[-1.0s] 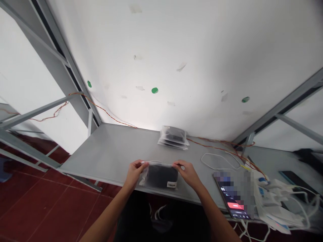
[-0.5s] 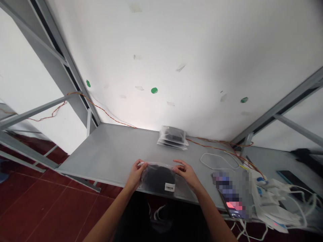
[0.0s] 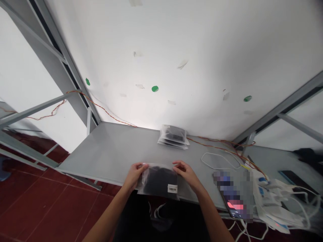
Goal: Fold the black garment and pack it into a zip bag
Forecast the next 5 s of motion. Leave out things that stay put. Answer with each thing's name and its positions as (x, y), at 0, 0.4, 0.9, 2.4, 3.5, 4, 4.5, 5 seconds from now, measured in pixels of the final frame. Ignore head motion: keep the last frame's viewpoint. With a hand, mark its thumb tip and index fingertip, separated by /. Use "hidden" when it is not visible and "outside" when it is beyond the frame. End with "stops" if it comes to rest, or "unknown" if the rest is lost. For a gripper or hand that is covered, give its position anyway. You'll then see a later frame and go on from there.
clear zip bag containing black garment: (159, 181) (160, 182) (160, 180) (164, 174) (163, 175) (156, 177) (142, 151) (144, 135)
left hand: (149, 164)/(148, 167) (150, 163)/(151, 167) (145, 164)/(143, 172) (162, 176)/(165, 164) (161, 179)/(162, 166) (151, 182)/(154, 169) (139, 158)/(141, 148) (146, 168)/(152, 160)
right hand: (173, 166)/(172, 164) (148, 162)/(148, 163) (154, 161)/(153, 164) (168, 177)/(169, 165) (165, 179)/(168, 166) (159, 191)/(161, 172) (146, 159)/(147, 147) (163, 167)/(162, 157)

